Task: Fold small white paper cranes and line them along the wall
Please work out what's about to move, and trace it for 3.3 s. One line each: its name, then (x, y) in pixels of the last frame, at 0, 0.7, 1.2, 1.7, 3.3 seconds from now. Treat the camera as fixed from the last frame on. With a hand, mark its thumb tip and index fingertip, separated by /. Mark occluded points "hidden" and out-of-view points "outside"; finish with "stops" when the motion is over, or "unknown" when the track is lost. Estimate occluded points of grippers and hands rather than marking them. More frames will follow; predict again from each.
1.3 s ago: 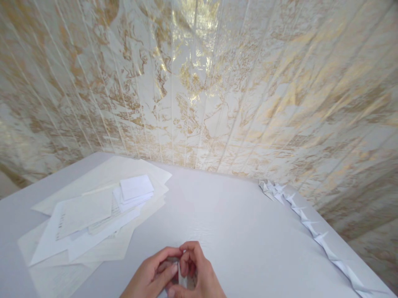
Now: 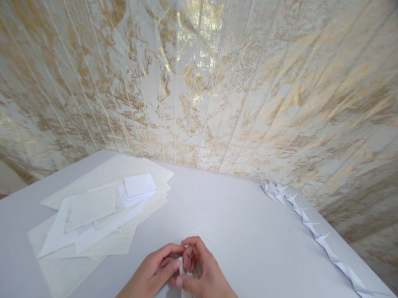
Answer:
left hand: (183, 259)/(191, 255) (183, 259)/(191, 255) (184, 258)/(191, 255) (183, 259)/(191, 254) (180, 270)/(187, 255)
right hand: (172, 286)/(181, 249) (176, 277)/(181, 249) (174, 279)/(181, 249) (176, 276)/(182, 248) (183, 280)/(181, 249)

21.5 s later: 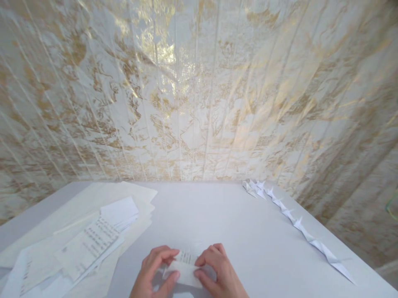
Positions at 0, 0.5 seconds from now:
white printed folding paper: (185, 267) (184, 281)
left hand: (174, 269)/(173, 255) (176, 272)/(184, 270)
right hand: (199, 271)/(196, 273) (198, 275)/(193, 259)

